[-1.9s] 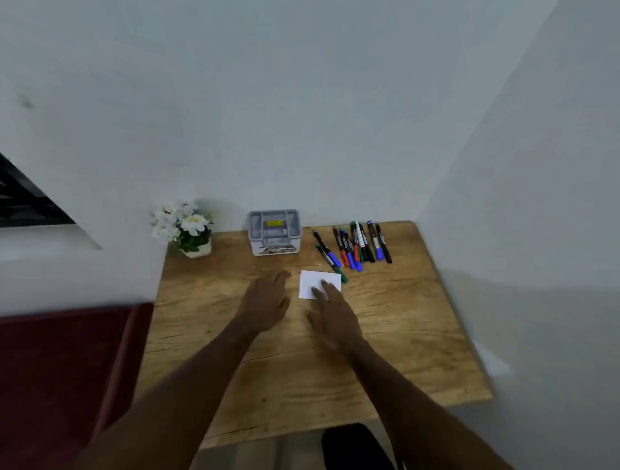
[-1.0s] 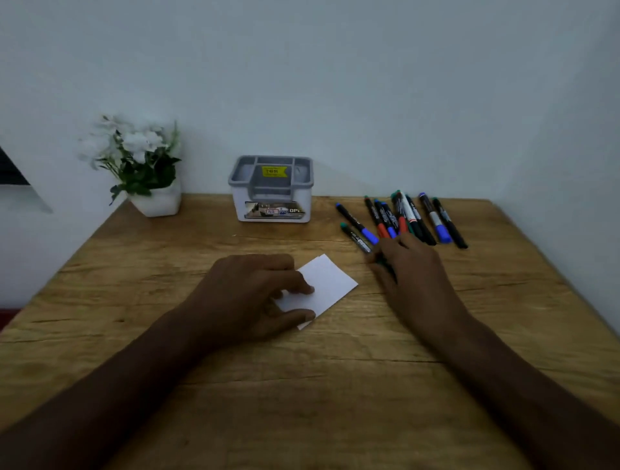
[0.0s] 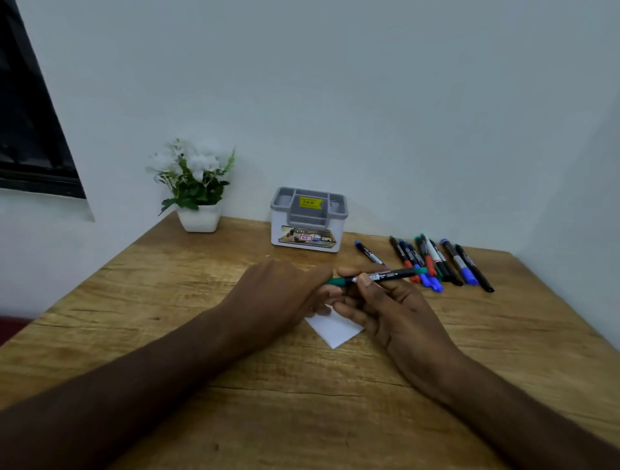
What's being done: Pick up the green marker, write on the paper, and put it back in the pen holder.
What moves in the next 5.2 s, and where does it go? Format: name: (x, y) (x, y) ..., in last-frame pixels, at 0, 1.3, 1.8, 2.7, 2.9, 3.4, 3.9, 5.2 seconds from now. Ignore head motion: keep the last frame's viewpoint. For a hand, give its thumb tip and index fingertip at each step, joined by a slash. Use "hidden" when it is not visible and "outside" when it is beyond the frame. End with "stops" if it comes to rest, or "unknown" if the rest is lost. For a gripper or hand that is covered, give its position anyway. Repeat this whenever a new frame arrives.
white paper: (334, 327) (354, 337) (353, 338) stops
green marker: (378, 277) (386, 291) (384, 287) (372, 305) (372, 304) (372, 308) (374, 305) (380, 301)
green marker cap: (336, 282) (328, 282) (314, 277) stops
left hand: (335, 289)/(331, 276) (351, 347)/(344, 296) (327, 330)/(322, 295) (319, 332)/(322, 292) (320, 332)/(322, 295) (320, 332)/(323, 289) (323, 334)/(323, 290) (321, 332)/(323, 295)
right hand: (362, 278)/(339, 274) (370, 287)/(355, 307) (363, 289)/(351, 301) (342, 324)/(339, 327) (339, 323)/(340, 327) (336, 325)/(338, 330) (341, 320)/(341, 326) (346, 316)/(346, 319)

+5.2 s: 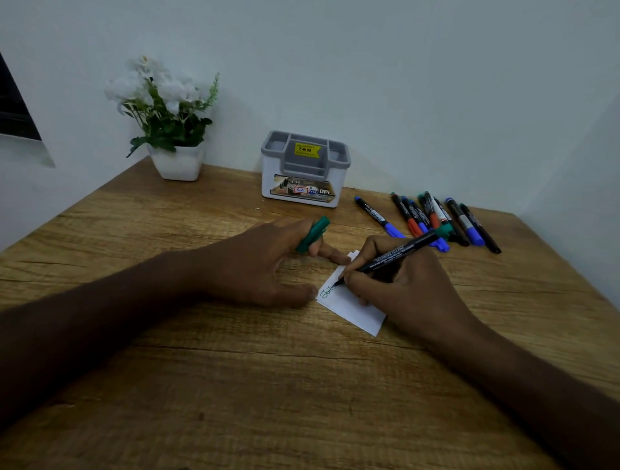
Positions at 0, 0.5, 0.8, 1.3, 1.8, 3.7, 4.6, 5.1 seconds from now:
white paper: (352, 302) (354, 300) (353, 301) (353, 302) (354, 301) (363, 290) (363, 295) (363, 295)
green marker: (393, 256) (404, 247) (401, 249) (398, 253) (399, 250) (442, 229) (403, 241) (390, 240)
green marker cap: (313, 235) (313, 235) (313, 235) (315, 237) (314, 236) (329, 241) (336, 255) (334, 254)
left hand: (320, 291)/(323, 251) (320, 292)/(325, 248) (320, 292)/(323, 249) (323, 289)/(321, 262) (325, 293)/(319, 261) (332, 256)/(322, 247) (334, 258)/(332, 264) (331, 256)/(329, 263)
right hand: (348, 274)/(349, 277) (352, 266)/(353, 266) (350, 273)/(353, 274) (348, 272)/(353, 274) (353, 270)/(356, 272) (398, 223)/(389, 220) (363, 247)/(363, 240) (366, 250)/(357, 241)

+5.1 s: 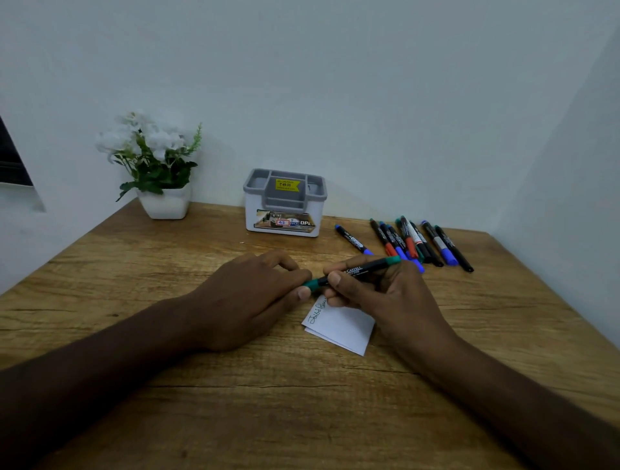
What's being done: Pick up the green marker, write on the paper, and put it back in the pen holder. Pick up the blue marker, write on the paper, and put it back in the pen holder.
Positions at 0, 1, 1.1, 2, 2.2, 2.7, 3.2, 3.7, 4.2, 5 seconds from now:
white paper: (340, 323) (336, 323) (336, 323) (335, 328) (330, 331) (330, 331) (338, 325) stops
green marker: (355, 272) (322, 156) (322, 160) (323, 169) stops
blue marker: (353, 240) (353, 240) (353, 240) (373, 262) (361, 267) (373, 261) (386, 258) (371, 270) stops
green marker cap: (312, 285) (317, 185) (315, 187) hidden hidden hidden hidden hidden hidden hidden
blue marker cap: (367, 252) (367, 252) (367, 252) (340, 281) (328, 288) (311, 280) (304, 278) stops
left hand: (308, 287)/(309, 292) (302, 324)/(333, 289) (302, 326)/(333, 291) (312, 326)/(325, 301) (328, 307)/(320, 281) (313, 285)/(302, 306) (320, 329)/(303, 307) (322, 338)/(301, 306) (319, 338)/(300, 308) (318, 336)/(306, 305)
right hand: (340, 280)/(332, 271) (313, 153)/(335, 170) (312, 159)/(335, 177) (358, 257)/(354, 260) (353, 269)/(340, 267) (366, 258)/(343, 268) (365, 254)/(356, 267) (339, 293)/(335, 291) (337, 286)/(336, 287) (338, 286)/(335, 287)

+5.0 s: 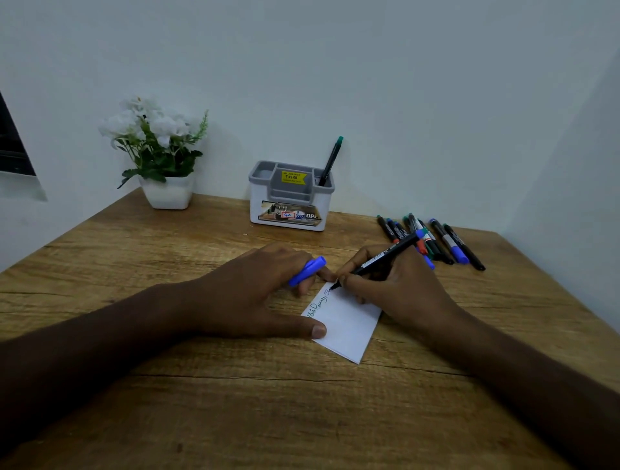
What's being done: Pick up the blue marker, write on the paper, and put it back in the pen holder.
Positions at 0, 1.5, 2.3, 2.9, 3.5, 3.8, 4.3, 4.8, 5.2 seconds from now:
white paper: (343, 322) (344, 319) (346, 317) (346, 317) (340, 327) (340, 327) (366, 316) (357, 309) (347, 308)
blue marker: (379, 259) (382, 254) (395, 246) (395, 250) (361, 266) (358, 262) (262, 152) (270, 133) (275, 154)
blue marker cap: (307, 271) (309, 270) (312, 277) (311, 277) (316, 278) (317, 275) (264, 202) (269, 167) hidden
left hand: (324, 328)/(311, 297) (328, 331)/(308, 299) (330, 330)/(328, 295) (331, 330)/(340, 297) (324, 287)/(328, 279) (320, 279)/(322, 281) (267, 171)/(275, 193) (273, 143)/(262, 141) (303, 184)/(306, 173)
right hand: (345, 278)/(342, 279) (349, 270)/(349, 269) (360, 258)/(359, 256) (371, 255)/(369, 254) (332, 274)/(334, 265) (325, 279)/(327, 272) (355, 339)/(322, 302) (341, 324)/(319, 299) (327, 321)/(311, 290)

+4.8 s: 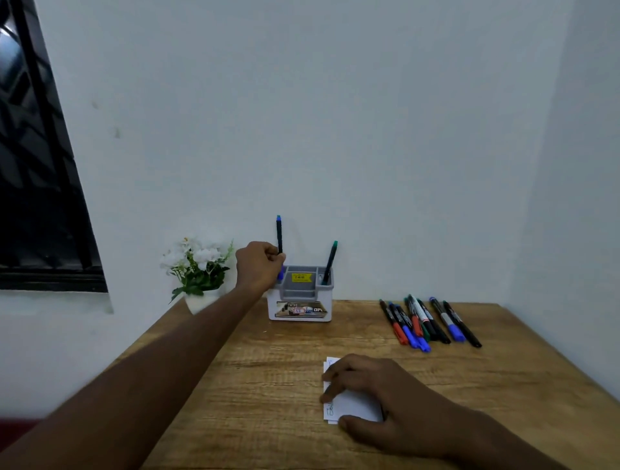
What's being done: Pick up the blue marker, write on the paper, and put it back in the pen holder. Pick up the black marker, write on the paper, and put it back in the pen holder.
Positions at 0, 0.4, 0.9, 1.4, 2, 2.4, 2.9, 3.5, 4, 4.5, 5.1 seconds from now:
white paper: (351, 399) (342, 398) (348, 401) (348, 400) (348, 401) (345, 402) (343, 412) (343, 412) (332, 409) stops
blue marker: (280, 247) (285, 262) stops
black marker: (462, 325) (462, 325) (458, 321) (454, 318) (399, 323) (415, 326) (358, 352) (392, 319) (373, 355) (366, 362) (364, 365)
black marker cap: hidden hidden hidden hidden hidden hidden (322, 375) (321, 358) (313, 361) stops
bunch of assorted markers: (419, 323) (419, 323) (405, 320) (407, 324) (364, 327) (358, 326) stops
left hand: (282, 255)/(275, 252) (304, 290)/(306, 282) (333, 392)/(346, 372) (334, 393)/(348, 375) (337, 396)/(350, 380) (335, 399)/(346, 361) (330, 381)/(345, 365) (328, 364)/(332, 379) (326, 396)/(324, 382) (315, 397)/(323, 376) (313, 394)/(317, 375)
right hand: (338, 414)/(320, 392) (327, 412)/(314, 383) (401, 337)/(407, 329) (434, 319)/(445, 313) (403, 339)/(398, 322) (426, 337)/(424, 325) (344, 367)/(342, 356) (386, 311)/(363, 332) (343, 390)/(339, 384) (336, 387)/(334, 390) (330, 392)/(328, 396)

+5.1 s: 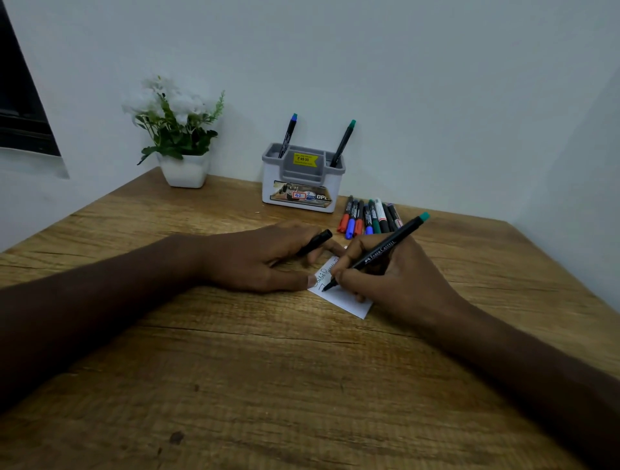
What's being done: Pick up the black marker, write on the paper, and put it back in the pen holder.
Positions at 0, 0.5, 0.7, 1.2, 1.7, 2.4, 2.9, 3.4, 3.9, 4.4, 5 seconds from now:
black marker: (378, 251) (383, 247) (383, 246) (385, 246) (385, 243) (385, 237) (383, 237) (386, 236) (387, 232) (409, 224) (384, 240)
black marker cap: (314, 242) (314, 244) (314, 244) (315, 245) (315, 244) (315, 245) (314, 245) (314, 245) (315, 246) (326, 247) (330, 249)
left hand: (316, 273)/(319, 257) (317, 275)/(318, 261) (313, 274)/(315, 260) (318, 279)/(327, 246) (316, 280)/(319, 267) (314, 276)/(319, 255) (314, 276)/(316, 252) (313, 278)/(316, 252) (314, 278)/(317, 257) (320, 258)/(320, 252) (319, 258)/(324, 251)
right hand: (338, 272)/(337, 274) (344, 266)/(344, 269) (343, 265)/(343, 269) (346, 265)/(345, 267) (348, 262)/(348, 262) (355, 259)/(350, 261) (353, 260)/(348, 261) (353, 259)/(351, 261) (357, 253)/(353, 260) (376, 234)/(361, 235) (359, 241)/(355, 244)

